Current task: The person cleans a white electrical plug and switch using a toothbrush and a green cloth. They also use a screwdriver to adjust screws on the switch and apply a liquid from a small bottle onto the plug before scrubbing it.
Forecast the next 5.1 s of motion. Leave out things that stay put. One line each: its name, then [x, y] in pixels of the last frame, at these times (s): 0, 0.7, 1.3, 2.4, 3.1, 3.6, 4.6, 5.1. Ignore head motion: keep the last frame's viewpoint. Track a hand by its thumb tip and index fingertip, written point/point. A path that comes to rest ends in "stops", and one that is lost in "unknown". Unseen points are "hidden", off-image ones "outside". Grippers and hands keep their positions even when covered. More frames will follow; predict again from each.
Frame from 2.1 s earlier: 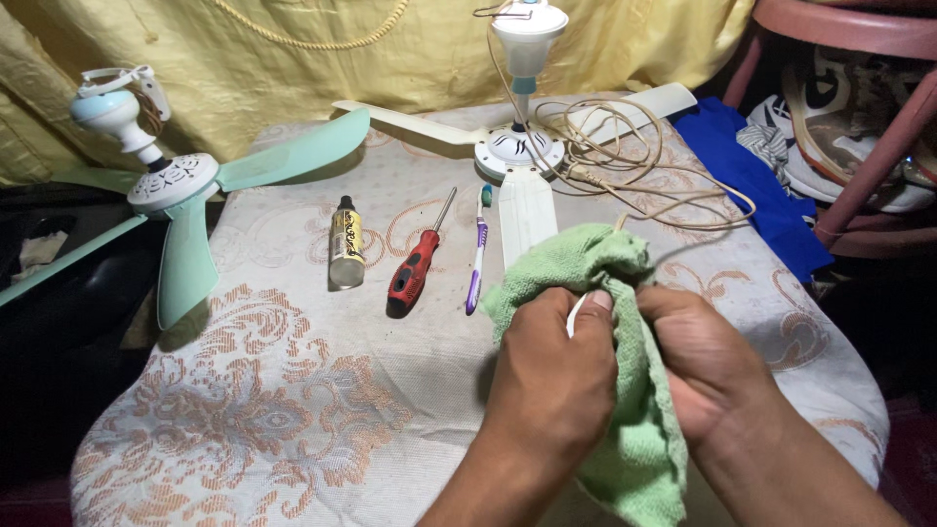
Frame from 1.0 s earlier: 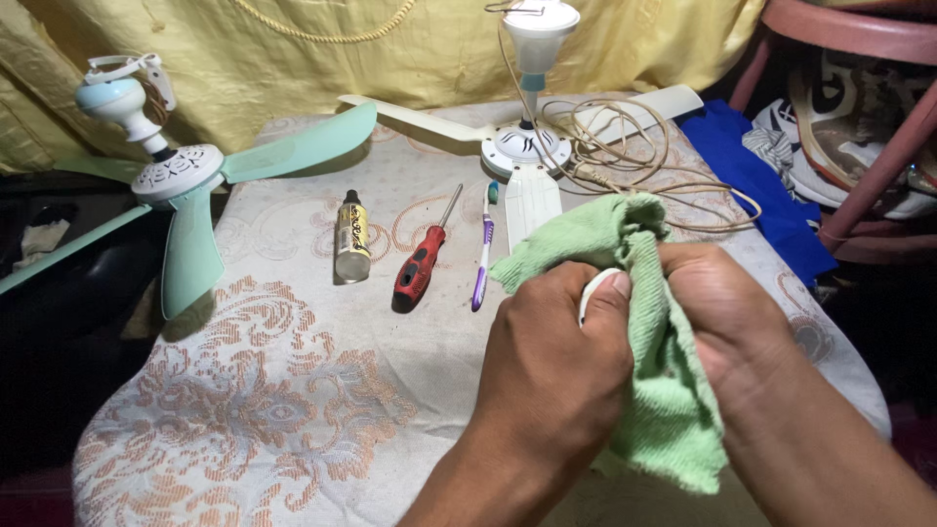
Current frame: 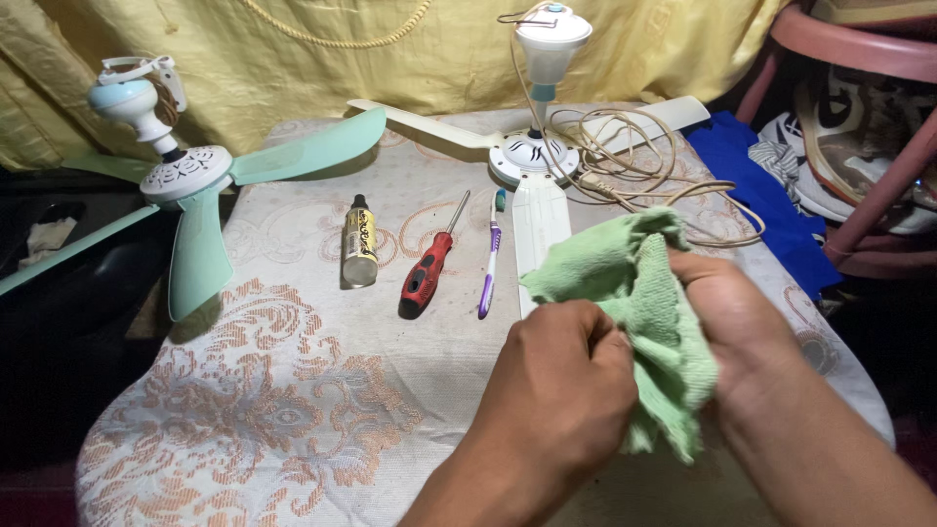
green cloth: [641, 307] [671, 308] [646, 297] [650, 260] [634, 277] [627, 246] [626, 332] [609, 259]
white electrical plug with cord: [594, 181] [594, 181] [594, 181] [594, 181] [594, 181] [589, 179] [578, 196] [581, 194]
left hand: [618, 335]/[617, 362] [638, 367]/[635, 425] [617, 341]/[625, 385] [626, 313]/[638, 350] [609, 283]/[632, 337] [611, 350]/[592, 386] [586, 285]/[590, 327] [587, 349]/[593, 399]
right hand: [643, 253]/[613, 255] [676, 234]/[651, 251] [668, 233]/[641, 247] [663, 201]/[638, 224] [626, 246]/[602, 248] [631, 226]/[609, 231] [588, 255]/[565, 268] [602, 231]/[583, 238]

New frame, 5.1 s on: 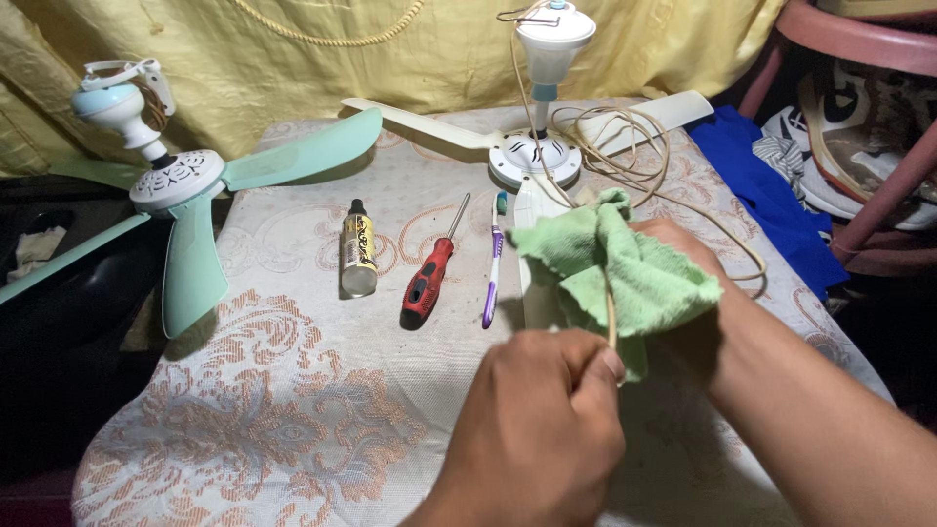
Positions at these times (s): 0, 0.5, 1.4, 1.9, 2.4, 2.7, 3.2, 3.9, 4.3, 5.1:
green cloth: [618, 268] [623, 262] [626, 265] [657, 286] [686, 316] [748, 306] [703, 289] [804, 289] stops
white electrical plug with cord: [586, 196] [597, 189] [586, 182] [568, 178] [509, 232] [491, 229] [487, 248] [574, 265] [579, 263] [678, 227]
white inline switch with blue button: hidden hidden [396, 487] [399, 493] [403, 499] [419, 489] [439, 482] [439, 482] [439, 482] [562, 457]
left hand: [598, 370]/[606, 423] [598, 392]/[590, 425] [619, 350]/[623, 389] [546, 302]/[548, 316] [521, 224]/[533, 250] [482, 205]/[506, 257] [466, 228]/[507, 268] [546, 243]/[590, 292] [371, 235]/[380, 255] [363, 223]/[361, 237]
right hand: [608, 236]/[589, 244] [621, 211]/[599, 225] [617, 230]/[592, 242] [619, 210]/[592, 234] [680, 208]/[629, 241] [806, 214]/[754, 206] [718, 241]/[764, 304] [605, 220]/[574, 270] [634, 220]/[583, 250] [680, 180]/[655, 204]

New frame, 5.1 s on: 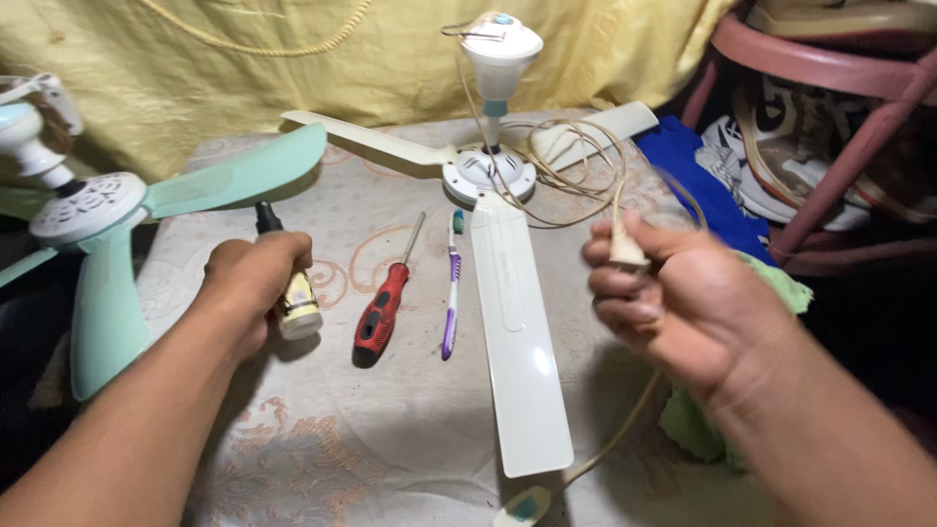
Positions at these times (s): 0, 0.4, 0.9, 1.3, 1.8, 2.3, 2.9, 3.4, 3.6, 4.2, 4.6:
white electrical plug with cord: [627, 247] [600, 260] [561, 267] [582, 265] [560, 296] [556, 304] [556, 296] [565, 304] [564, 305] [587, 313] [594, 304]
white inline switch with blue button: [523, 508] [539, 500] [545, 508] stops
small spray bottle with yellow label: [287, 274] [369, 293] [481, 349] [477, 372] [501, 384] [490, 375] [492, 382] [508, 386] [494, 369] [320, 327] [342, 291]
left hand: [305, 253]/[304, 267] [395, 241]/[399, 244] [446, 250]/[518, 282] [469, 241]/[532, 305] [499, 229]/[542, 348] [487, 244]/[514, 353] [493, 242]/[517, 365] [522, 253]/[556, 312] [490, 243]/[502, 374] [341, 312]/[323, 308] [355, 265]/[321, 227]
right hand: [626, 205]/[603, 229] [589, 227]/[557, 240] [572, 259]/[544, 256] [601, 259]/[542, 254] [586, 257]/[542, 281] [586, 257]/[514, 284] [555, 284]/[536, 298] [572, 259]/[531, 281] [576, 282]/[546, 302] [575, 283]/[558, 297] [602, 274]/[553, 278]

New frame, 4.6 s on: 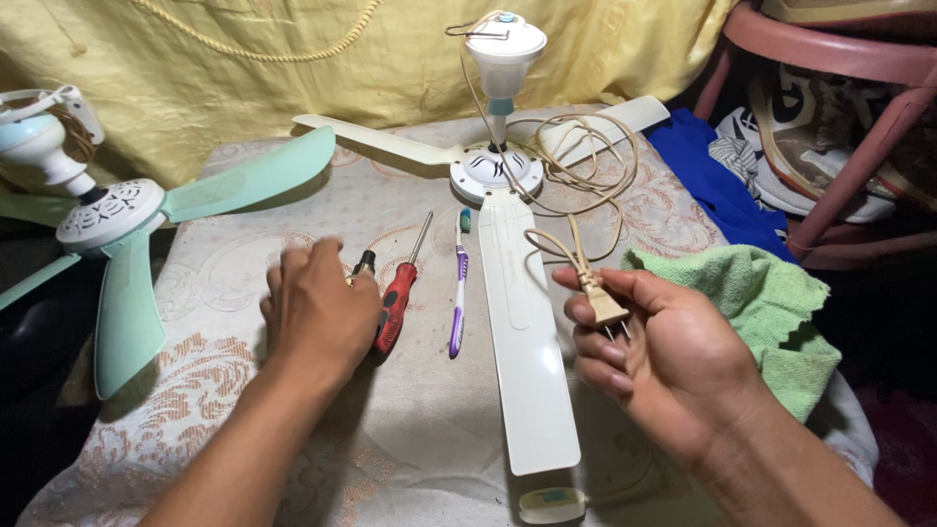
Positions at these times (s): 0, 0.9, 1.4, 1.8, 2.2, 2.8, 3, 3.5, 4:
white electrical plug with cord: [603, 305] [603, 283] [598, 265] [579, 267] [587, 245] [574, 241] [574, 237] [585, 237] [592, 225]
small spray bottle with yellow label: [353, 293] [334, 321] stops
purple and white toothbrush: [460, 283] [457, 250] [522, 316] [503, 300] [498, 301] [448, 287] [443, 297] [468, 291] [460, 302]
left hand: [366, 267]/[332, 230] [443, 286]/[449, 298] [508, 353]/[520, 336] [501, 332]/[511, 331] [500, 333]/[515, 326] [486, 298]/[495, 286] [489, 306]/[500, 310] [491, 308]/[503, 300] [502, 297]/[510, 286]
right hand: [612, 275]/[562, 279] [629, 270]/[579, 272] [627, 253]/[602, 255] [610, 260]/[572, 265] [615, 230]/[586, 235] [584, 242]/[564, 244] [590, 234]/[569, 244] [620, 220]/[585, 239] [613, 200]/[594, 240]

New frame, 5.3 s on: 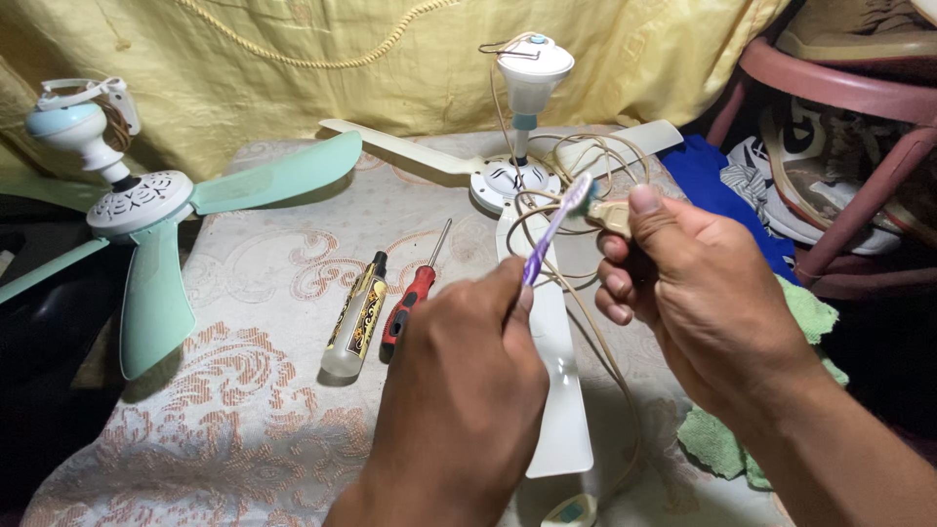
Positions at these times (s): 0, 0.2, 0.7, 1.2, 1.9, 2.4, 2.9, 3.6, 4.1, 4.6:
white electrical plug with cord: [613, 217] [611, 214] [629, 205] [630, 216] [619, 205] [607, 215] [619, 223] [604, 205] [610, 207] [615, 201]
purple and white toothbrush: [536, 261] [535, 255] [534, 268] [530, 276] [539, 239] [503, 247] [569, 294] [557, 264] [562, 278] [565, 271]
left hand: [520, 288]/[526, 274] [524, 281]/[529, 286] [515, 311]/[522, 289] [514, 320]/[514, 282] [521, 270]/[531, 264] [486, 283]/[500, 267] [550, 341]/[556, 308] [540, 307]/[541, 304] [545, 320]/[551, 289] [544, 328]/[549, 286]
right hand: [642, 183]/[608, 228] [643, 184]/[605, 227] [664, 172]/[628, 221] [663, 202]/[633, 224] [660, 183]/[631, 218] [648, 195]/[630, 233] [661, 194]/[632, 242] [632, 192]/[597, 228] [658, 175]/[612, 223] [663, 171]/[623, 205]

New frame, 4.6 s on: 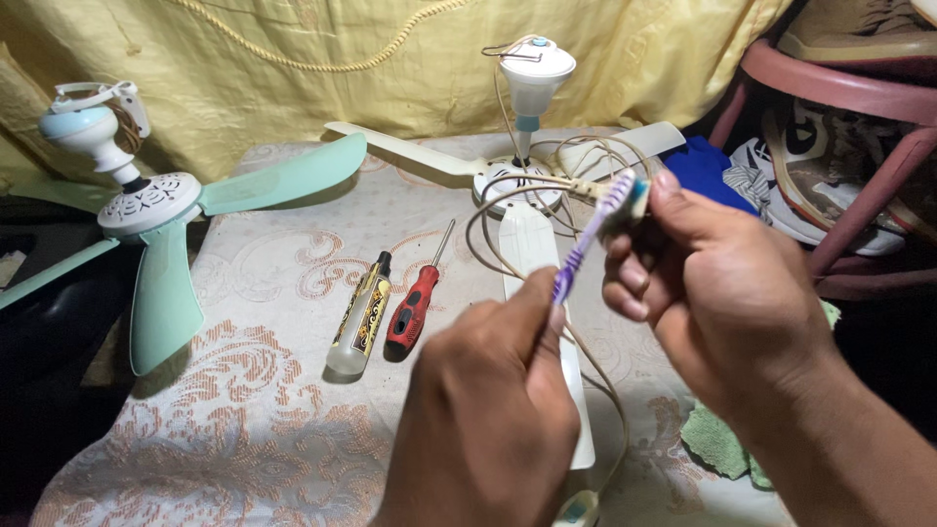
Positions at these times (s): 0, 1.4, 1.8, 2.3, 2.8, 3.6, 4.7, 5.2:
white electrical plug with cord: [618, 203] [603, 200] [582, 217] [597, 223] [591, 232] [602, 218] [603, 204] [620, 197]
purple and white toothbrush: [568, 272] [529, 262] [510, 262] [525, 281] [528, 302] [536, 266] [515, 271] [523, 293]
left hand: [548, 328]/[552, 287] [513, 303]/[520, 276] [498, 297]/[500, 270] [507, 325]/[510, 295] [518, 341]/[518, 313] [526, 303]/[532, 313] [504, 311]/[508, 298] [515, 334]/[511, 298]
right hand: [665, 173]/[626, 207] [646, 174]/[586, 193] [598, 217]/[568, 221] [598, 236]/[586, 211] [602, 244]/[585, 221] [609, 225]/[598, 198] [626, 198]/[599, 198] [659, 192]/[625, 203]

